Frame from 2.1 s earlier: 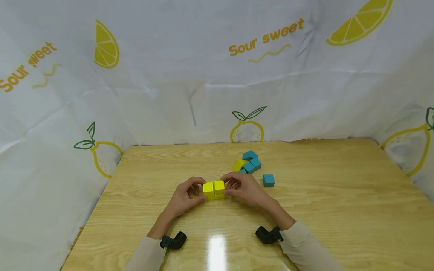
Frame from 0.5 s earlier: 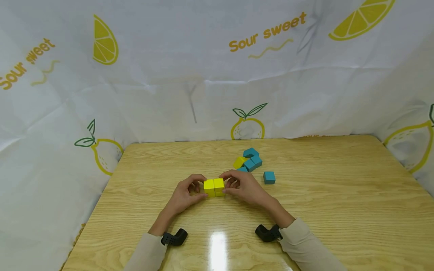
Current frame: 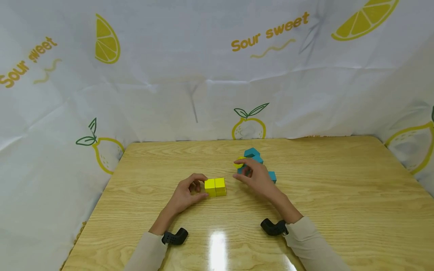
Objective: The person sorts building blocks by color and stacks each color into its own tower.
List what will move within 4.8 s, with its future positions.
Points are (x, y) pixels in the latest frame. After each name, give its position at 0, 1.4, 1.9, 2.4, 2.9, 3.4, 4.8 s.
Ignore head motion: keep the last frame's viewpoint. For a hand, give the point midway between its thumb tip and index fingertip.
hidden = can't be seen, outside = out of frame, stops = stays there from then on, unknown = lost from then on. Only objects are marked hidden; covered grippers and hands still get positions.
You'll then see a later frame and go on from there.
yellow triangular block: (239, 163) (231, 170) (226, 171) (226, 170) (226, 173) (226, 175) (228, 170)
right hand: (239, 170) (236, 171) (234, 173) (234, 169) (233, 171) (231, 174) (235, 169)

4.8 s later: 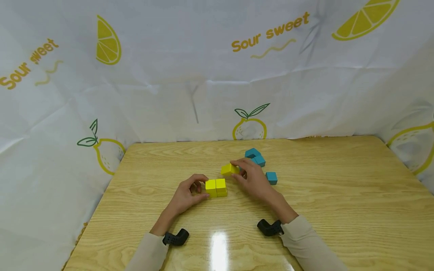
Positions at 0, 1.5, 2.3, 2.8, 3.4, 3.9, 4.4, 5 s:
yellow triangular block: (229, 170) (214, 181) stops
right hand: (236, 170) (221, 182) (221, 182) (221, 182) (221, 182) (221, 182) (226, 180) (255, 178)

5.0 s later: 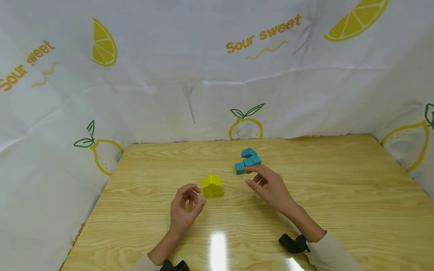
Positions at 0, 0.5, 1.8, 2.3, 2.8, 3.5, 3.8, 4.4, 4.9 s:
teal cube: (266, 177) (266, 177) (263, 179) (260, 180) (257, 183) (251, 186) stops
left hand: (205, 195) (234, 210) (259, 186) (261, 182) (259, 185) (253, 187) stops
right hand: (250, 177) (278, 174) (271, 179) (268, 180) (264, 184) (258, 187) (257, 187) (261, 181) (260, 172)

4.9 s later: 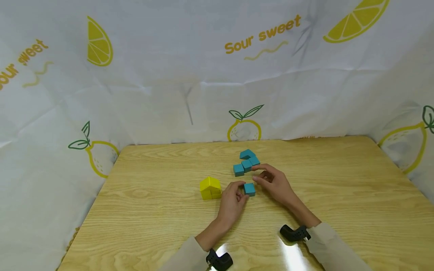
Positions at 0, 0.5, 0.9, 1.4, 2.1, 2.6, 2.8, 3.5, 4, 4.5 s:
teal cube: (239, 170) (239, 170) (239, 170) (238, 170) (243, 171) (252, 173) (255, 175) (261, 180) (260, 186) (260, 188)
right hand: (259, 174) (252, 170) (248, 168) (244, 170) (248, 169) (259, 172) (261, 173) (268, 180) (266, 185) (266, 188)

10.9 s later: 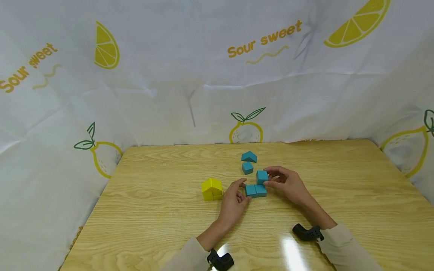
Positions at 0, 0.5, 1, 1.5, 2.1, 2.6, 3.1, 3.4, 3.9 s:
teal cube: (262, 177) (258, 181) (253, 185) stops
right hand: (271, 176) (266, 181) (261, 185) (260, 187) (259, 187) (259, 187) (260, 187) (261, 187) (266, 176)

